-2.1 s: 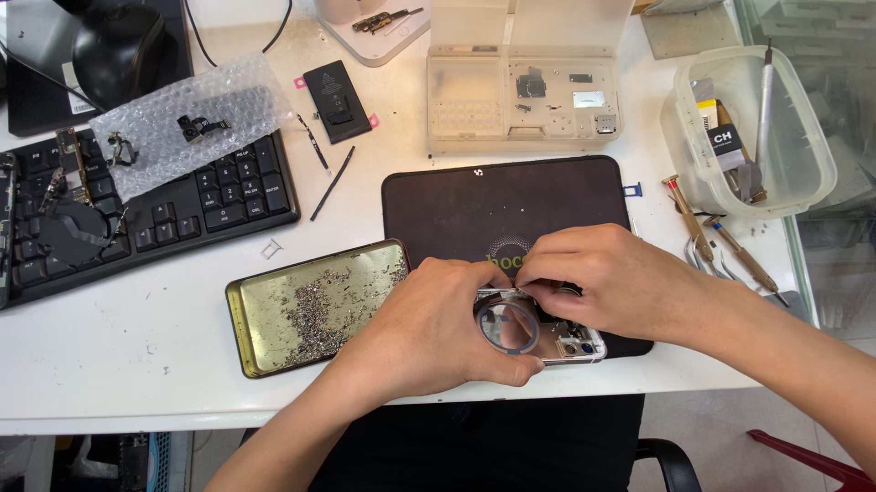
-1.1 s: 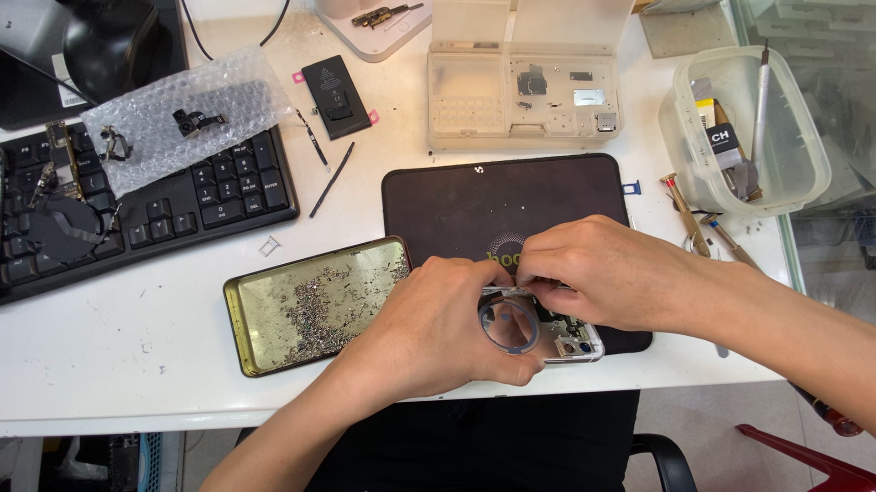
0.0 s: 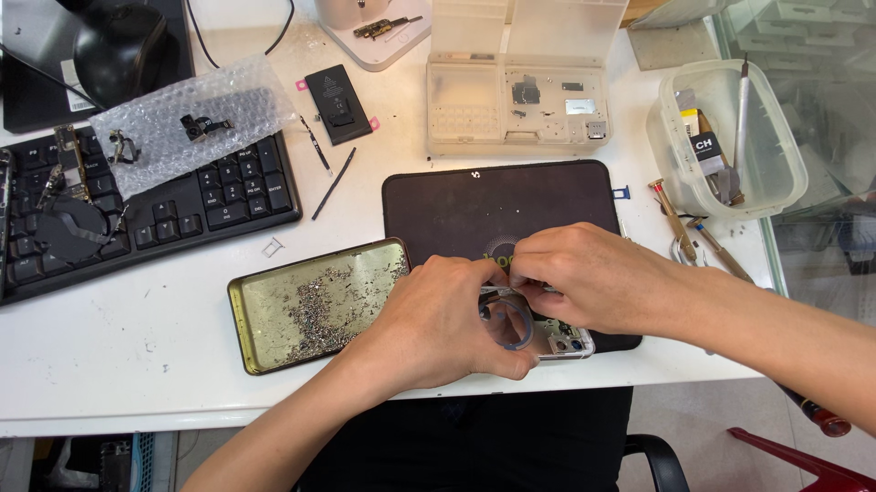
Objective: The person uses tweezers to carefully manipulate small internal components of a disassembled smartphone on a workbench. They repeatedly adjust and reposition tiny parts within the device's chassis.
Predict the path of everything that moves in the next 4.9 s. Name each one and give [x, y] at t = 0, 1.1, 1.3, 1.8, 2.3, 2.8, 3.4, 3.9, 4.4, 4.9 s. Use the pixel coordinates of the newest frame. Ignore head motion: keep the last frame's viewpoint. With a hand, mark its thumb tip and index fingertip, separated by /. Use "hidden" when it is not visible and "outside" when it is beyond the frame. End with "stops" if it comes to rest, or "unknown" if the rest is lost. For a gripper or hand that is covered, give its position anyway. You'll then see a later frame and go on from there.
open white smartphone chassis: [511, 321] [508, 317] [508, 316] [512, 316] [513, 315] [514, 314] [514, 317] [516, 315] [525, 310] [524, 310]
left hand: [521, 369]/[497, 320] [515, 367]/[508, 277] [515, 367]/[507, 278] [516, 369]/[508, 277] [520, 366]/[509, 274] [524, 368]/[509, 275] [522, 370]/[505, 279] [527, 367]/[507, 278] [538, 357]/[512, 281] [537, 358]/[512, 286]
right hand: [530, 304]/[529, 292] [534, 283]/[527, 271] [535, 286]/[528, 270] [534, 285]/[528, 268] [529, 281]/[523, 266] [532, 281]/[526, 272] [534, 290]/[532, 270] [545, 278]/[534, 264] [534, 275]/[528, 268] [541, 287]/[530, 273]

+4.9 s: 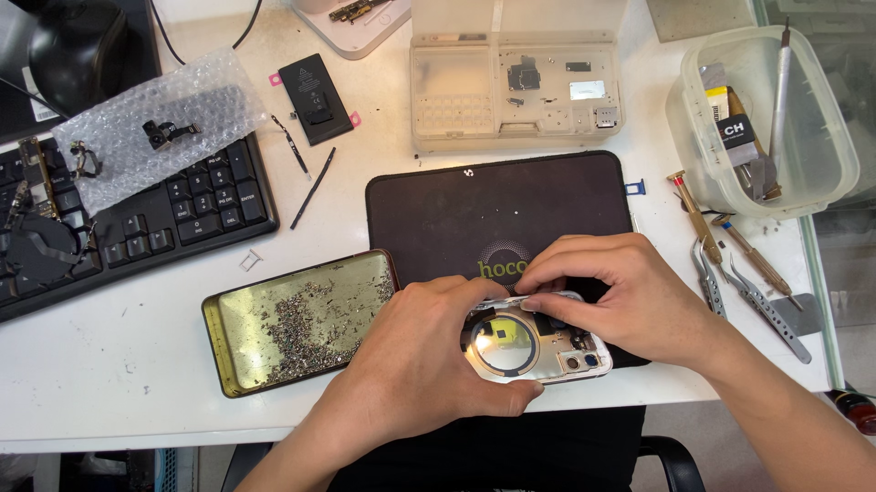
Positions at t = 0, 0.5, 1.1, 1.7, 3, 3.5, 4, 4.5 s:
tiny metal phone component: hidden hidden hidden hidden [552, 356] [554, 374] [561, 390] hidden
left hand: [527, 399]/[503, 307] [524, 393]/[503, 318] [521, 401]/[500, 307] [520, 414]/[513, 309] [547, 377]/[547, 367] [556, 388]/[557, 381] [562, 409]/[562, 392] [533, 426]/[533, 292]
right hand: [536, 308]/[524, 291] [528, 315]/[527, 294] [559, 290]/[557, 302] [580, 308]/[577, 314] [570, 349]/[556, 349] [573, 384]/[562, 373] [567, 387]/[574, 380] [595, 318]/[596, 311]

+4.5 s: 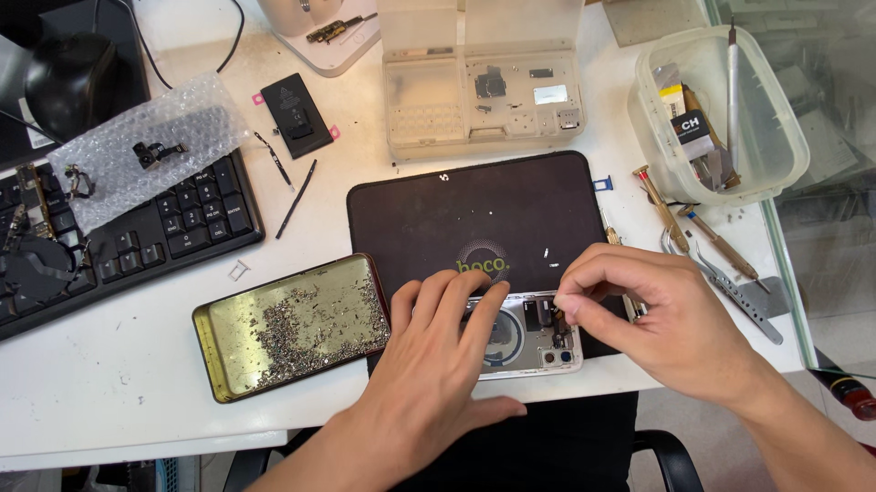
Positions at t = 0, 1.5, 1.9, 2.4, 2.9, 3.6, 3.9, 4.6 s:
left hand: [514, 415]/[506, 286] [527, 398]/[513, 313] [528, 397]/[513, 314] [527, 400]/[512, 314] [527, 401]/[514, 315] [522, 402]/[509, 318] [522, 404]/[508, 323] [520, 405]/[498, 322]
right hand: [566, 309]/[568, 302] [530, 308]/[525, 297] [533, 312]/[531, 304] [531, 313]/[530, 305] [536, 317]/[531, 303] [534, 327]/[526, 304] [536, 325]/[528, 304] [558, 304]/[551, 286]

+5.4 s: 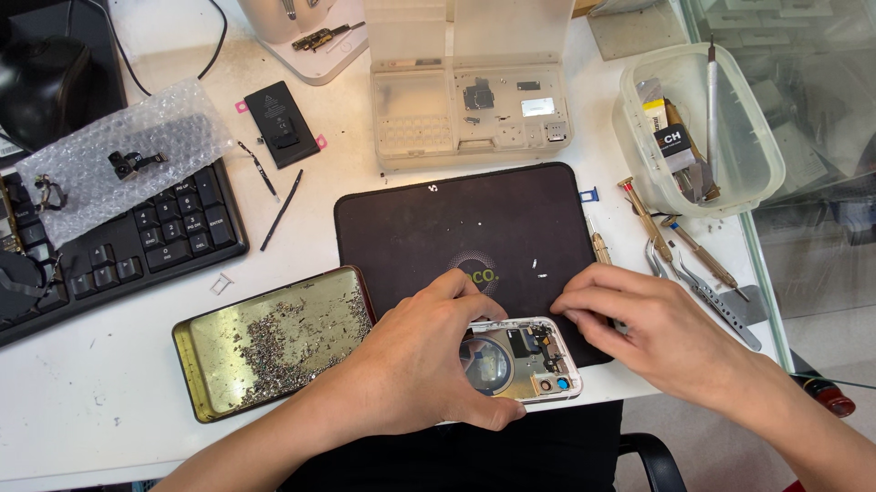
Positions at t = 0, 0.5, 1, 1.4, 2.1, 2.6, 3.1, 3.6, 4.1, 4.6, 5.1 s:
tiny metal phone component: hidden [559, 315] [551, 317] [533, 320] [501, 325] stops
right hand: [579, 328]/[555, 308] [589, 343]/[575, 315] [565, 325]/[553, 308] [555, 322]/[557, 308] [513, 324]/[509, 321] [511, 325]/[508, 316] stops

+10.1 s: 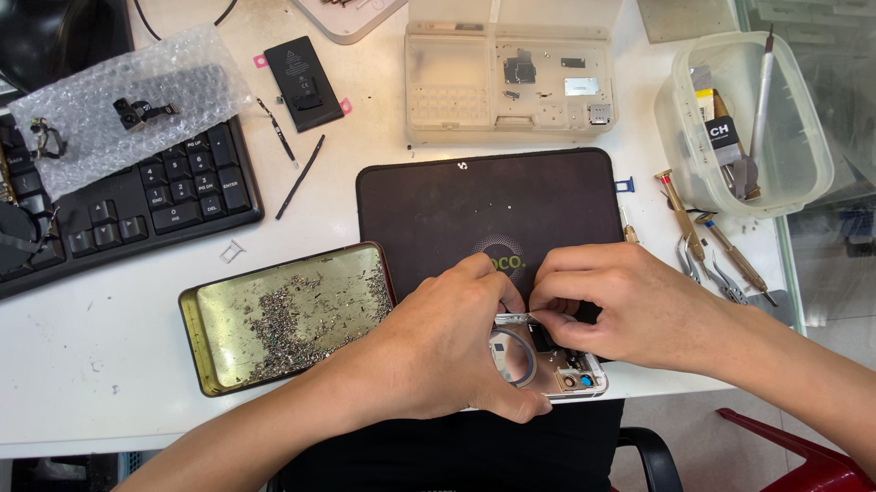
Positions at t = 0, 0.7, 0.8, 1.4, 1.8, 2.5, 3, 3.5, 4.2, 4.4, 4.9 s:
left hand: [532, 420]/[503, 322] [525, 418]/[499, 314] [527, 418]/[502, 316] [525, 413]/[491, 353] [526, 408]/[487, 353] [535, 411]/[505, 312] [535, 409]/[511, 312] [537, 404]/[511, 311] [534, 407]/[510, 311] [534, 406]/[507, 311] [520, 408]/[510, 319]
right hand: [541, 329]/[535, 313] [547, 327]/[531, 309] [544, 328]/[530, 308] [543, 336]/[540, 322] [548, 336]/[545, 322] [567, 327]/[540, 307] [567, 319]/[548, 310] [568, 326]/[544, 309] [556, 318]/[541, 304] [545, 315]/[533, 302] [736, 275]/[733, 253]

